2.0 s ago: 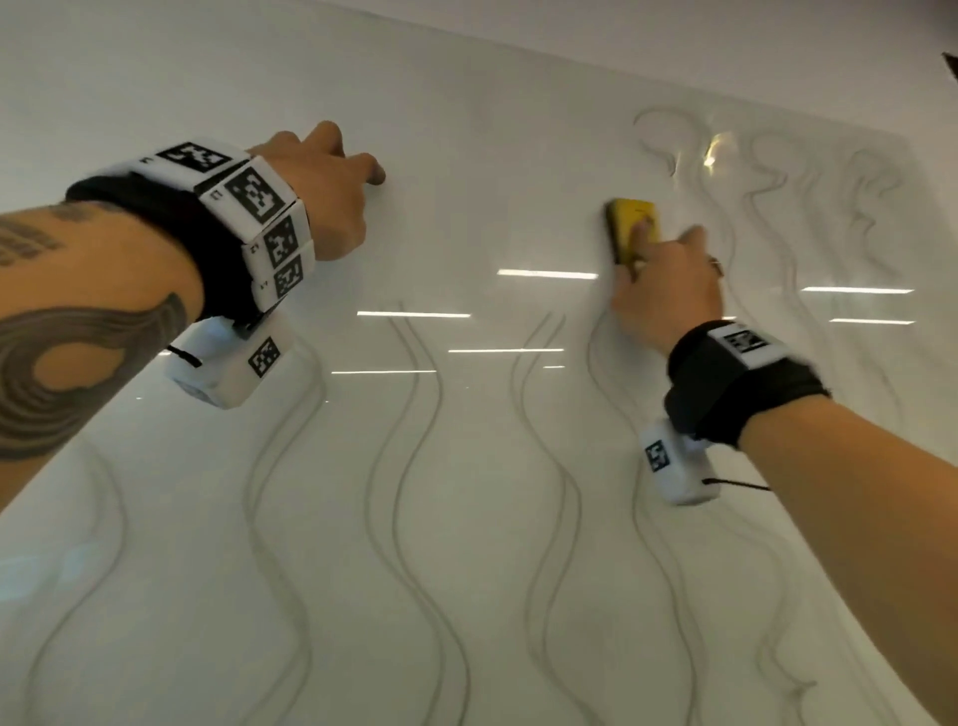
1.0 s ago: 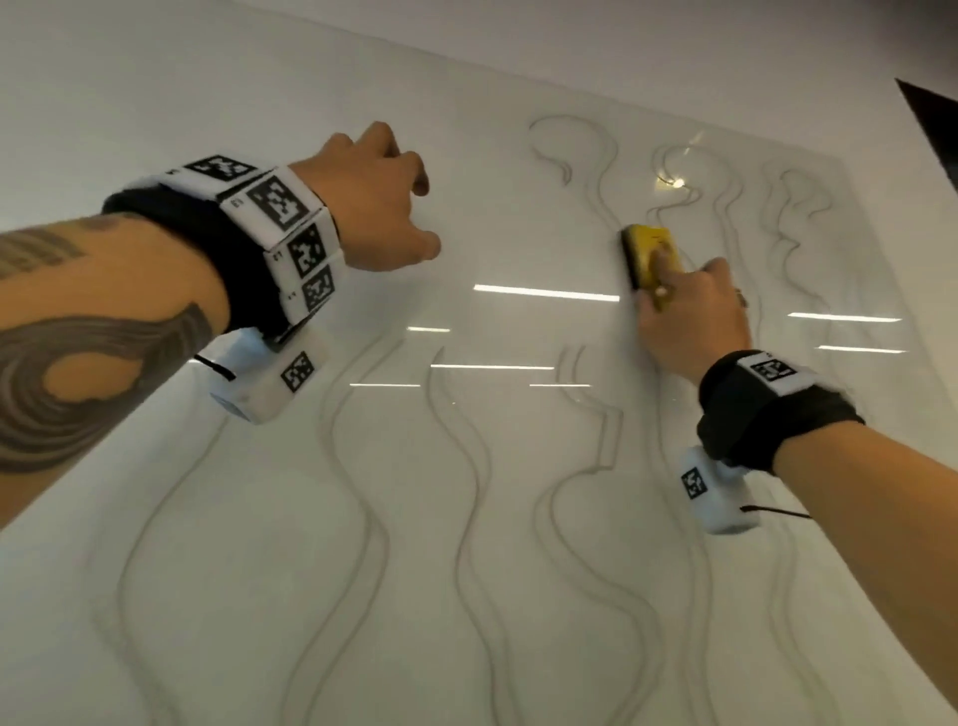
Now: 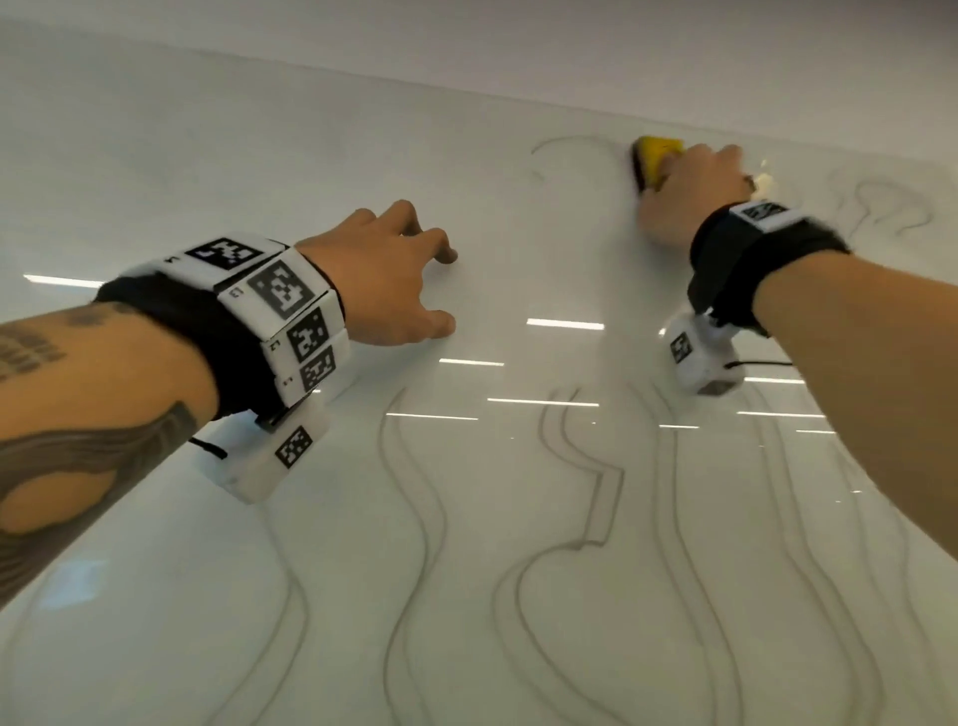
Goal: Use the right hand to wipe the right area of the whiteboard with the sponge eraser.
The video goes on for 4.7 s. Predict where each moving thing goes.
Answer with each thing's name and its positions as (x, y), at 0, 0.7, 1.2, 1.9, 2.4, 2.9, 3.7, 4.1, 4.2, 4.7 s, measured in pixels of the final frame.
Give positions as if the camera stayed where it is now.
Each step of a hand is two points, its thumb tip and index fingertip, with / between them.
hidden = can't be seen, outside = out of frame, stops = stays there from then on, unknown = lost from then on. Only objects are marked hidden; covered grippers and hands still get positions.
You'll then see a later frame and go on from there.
yellow sponge eraser: (656, 163) (535, 159) (758, 240) (693, 321) (723, 301) (831, 312) (930, 288) (928, 233) (848, 241) (813, 218)
left hand: (453, 319)/(449, 250) (454, 325)/(448, 250) (451, 323)/(447, 250) (450, 319)/(445, 245) (571, 283)/(551, 216) (565, 296)/(556, 236) (553, 294)/(541, 244) stops
right hand: (648, 197)/(678, 173) (549, 205)/(549, 169) (743, 276)/(760, 265) (699, 362)/(705, 306) (727, 344)/(729, 288) (844, 344)/(851, 291) (932, 323)/(939, 303) (915, 261)/(935, 253) (859, 273)/(860, 244) (827, 249)/(825, 224)

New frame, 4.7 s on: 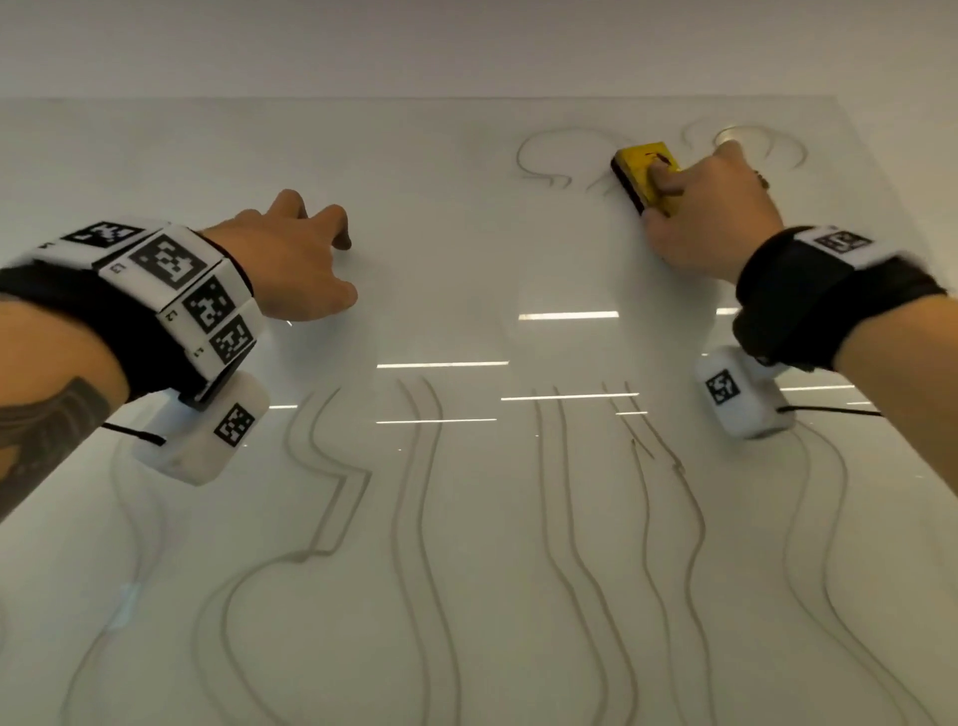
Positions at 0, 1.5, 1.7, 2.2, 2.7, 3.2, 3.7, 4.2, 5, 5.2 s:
yellow sponge eraser: (647, 178) (500, 130) (545, 185) (546, 275) (616, 382) (762, 425) (822, 496) (736, 584) (637, 598) (709, 548)
left hand: (345, 291)/(335, 247) (342, 294)/(342, 244) (337, 298)/(341, 244) (339, 304)/(342, 244) (368, 251)/(372, 246) (336, 325)/(336, 326) (398, 331)/(395, 327) (408, 350)/(395, 339) (363, 525)/(350, 477) (357, 528)/(347, 442)
right hand: (660, 211)/(669, 183) (520, 151)/(520, 107) (559, 205)/(540, 163) (566, 302)/(542, 249) (632, 426)/(622, 354) (768, 475)/(767, 393) (829, 554)/(818, 461) (759, 635)/(740, 538) (657, 674)/(645, 568) (736, 624)/(715, 523)

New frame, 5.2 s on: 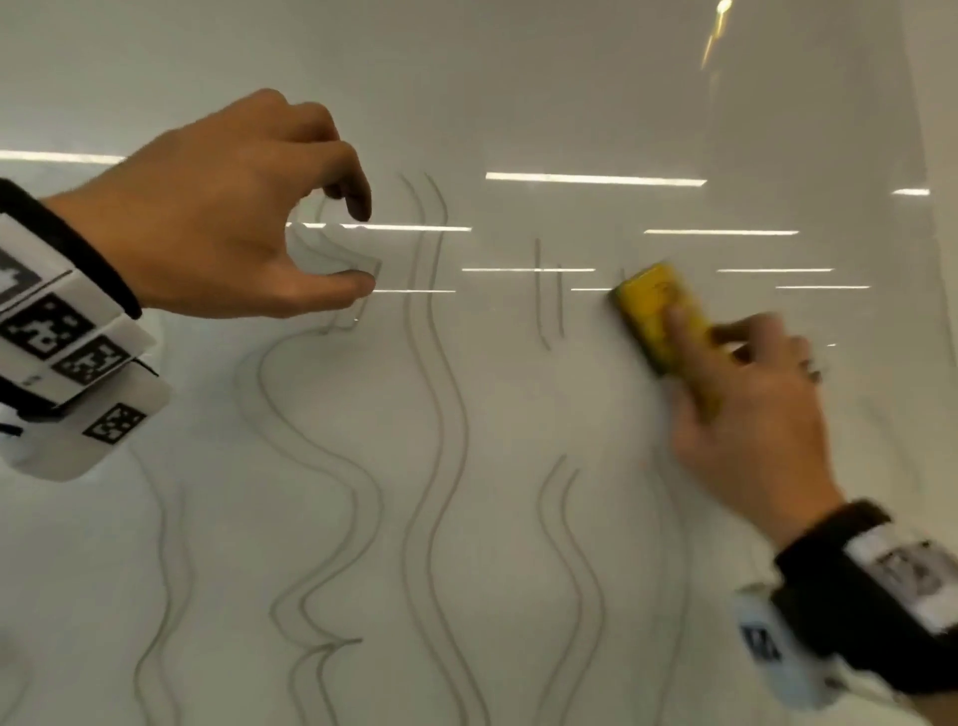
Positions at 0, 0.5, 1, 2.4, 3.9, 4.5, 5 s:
yellow sponge eraser: (669, 329) (587, 280) (549, 256) (300, 388) (414, 454) (736, 417) (841, 415)
left hand: (381, 292)/(359, 221) (292, 318)/(290, 223) (146, 401)/(208, 183) (88, 446)/(116, 314) (117, 420)/(127, 302) (110, 406)/(119, 318) (314, 342)/(342, 322)
right hand: (680, 382)/(677, 311) (595, 334)/(588, 265) (578, 305)/(553, 238) (375, 446)/(299, 385) (416, 521)/(413, 440) (724, 465)/(748, 404) (776, 490)/(815, 439)

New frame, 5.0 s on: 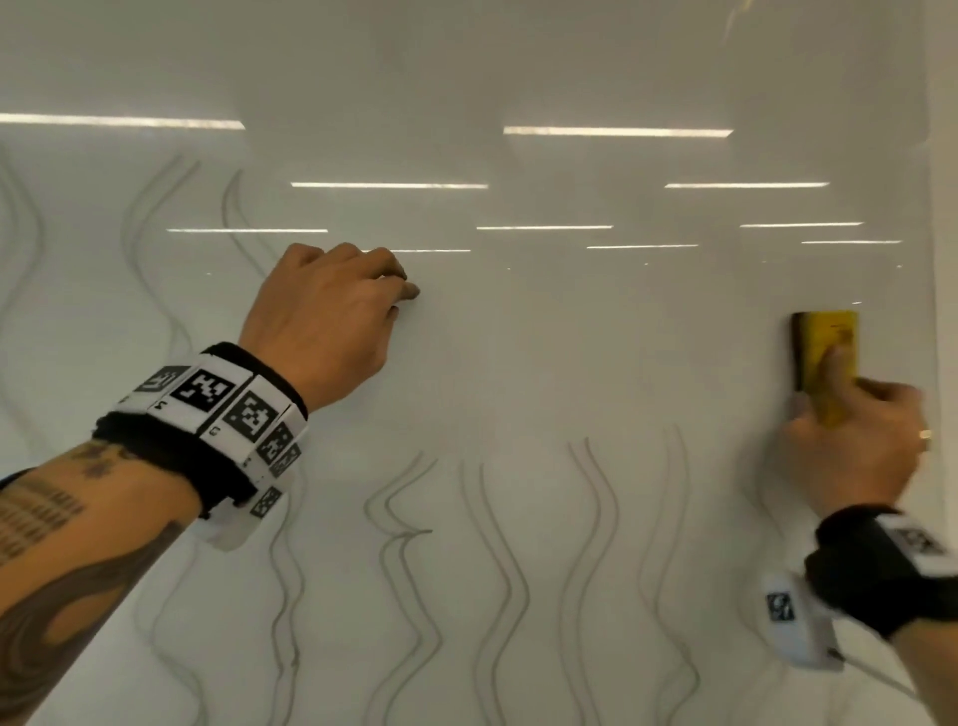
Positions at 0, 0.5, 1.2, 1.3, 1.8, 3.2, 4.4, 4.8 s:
yellow sponge eraser: (825, 362) (729, 354) (273, 402) (327, 248) (223, 193) (80, 497) outside outside
left hand: (389, 302)/(408, 285) (295, 291)/(332, 269) (7, 380)/(35, 353) (21, 408)/(45, 362) outside outside outside outside
right hand: (765, 426)/(801, 383) (705, 389)/(735, 356) (339, 443)/(280, 390) (361, 305)/(331, 242) (271, 239)/(225, 181) (158, 523)/(65, 494) (5, 383)/outside outside

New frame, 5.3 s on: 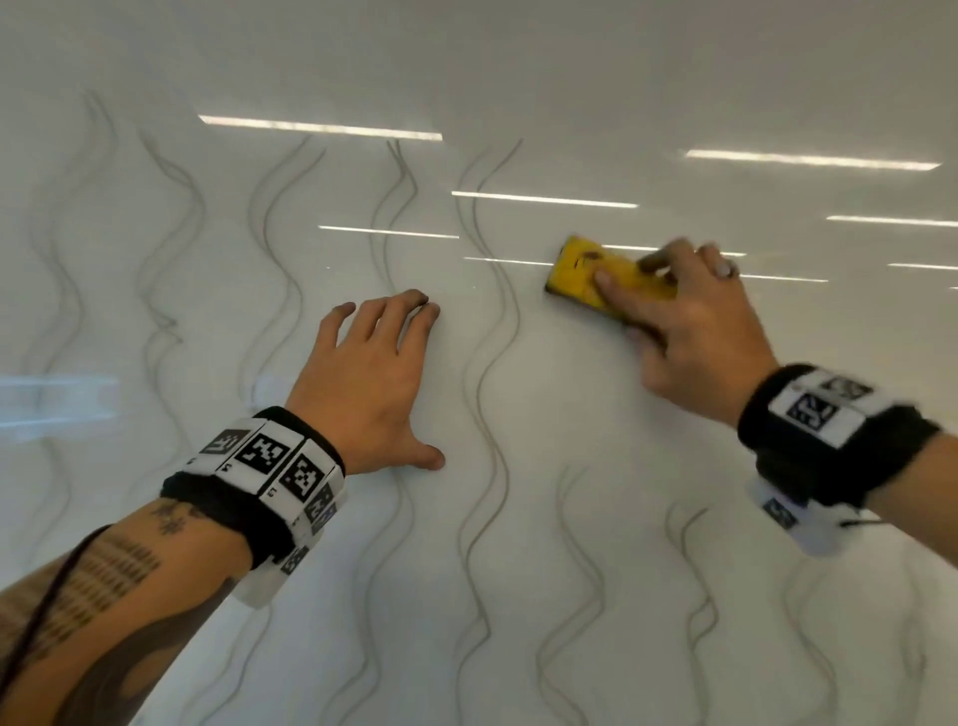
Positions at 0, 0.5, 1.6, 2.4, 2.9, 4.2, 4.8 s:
yellow sponge eraser: (603, 281) (497, 168) (318, 349) (398, 184) (154, 335) (127, 90) (93, 86)
left hand: (454, 460)/(426, 304) (397, 460)/(361, 329) (136, 423)/(117, 380) (34, 470)/(49, 365) outside/(37, 360) outside outside
right hand: (638, 322)/(600, 272) (530, 217)/(492, 163) (330, 405)/(323, 337) (386, 218)/(415, 156) (179, 375)/(158, 324) (148, 146)/(140, 87) (110, 147)/(110, 89)

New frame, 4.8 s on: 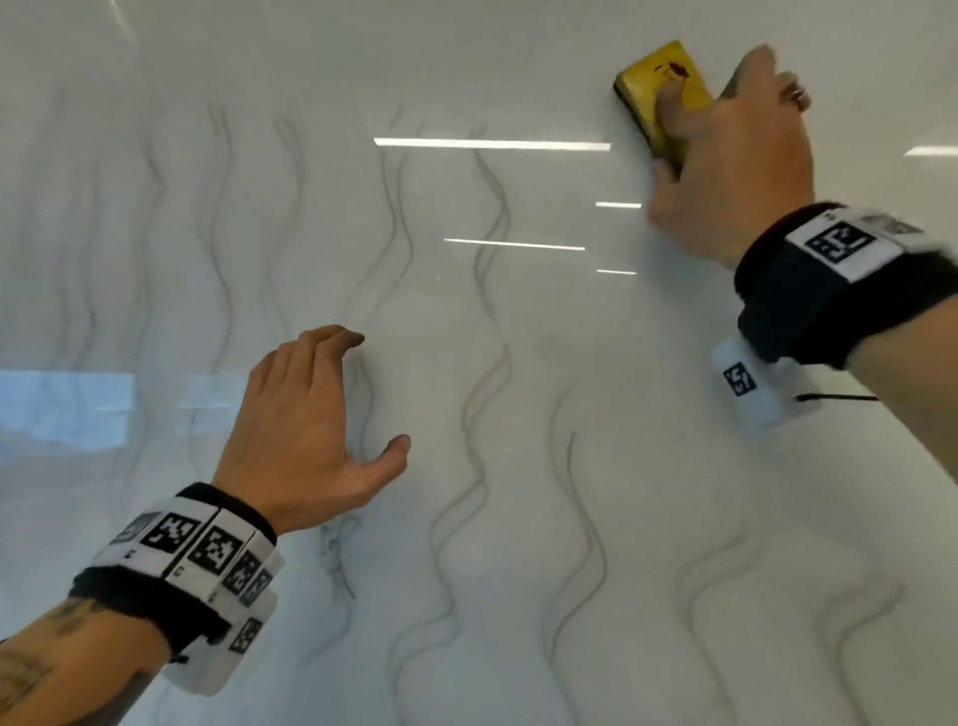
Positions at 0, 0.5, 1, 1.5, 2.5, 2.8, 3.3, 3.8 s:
yellow sponge eraser: (665, 102) (568, 121) (481, 112) (448, 86) (456, 189) (320, 312) (300, 202) (241, 180)
left hand: (406, 441)/(357, 347) (332, 452)/(292, 322) (318, 480)/(298, 326) (219, 480)/(194, 330) (218, 490)/(194, 341) (217, 488)/(194, 341) (129, 464)/(146, 332) (40, 451)/(67, 310)
right hand: (661, 170)/(668, 104) (568, 184)/(574, 122) (483, 167)/(482, 107) (447, 149)/(453, 92) (458, 250)/(456, 190) (359, 362)/(318, 308) (328, 250)/(303, 198) (267, 221)/(240, 170)

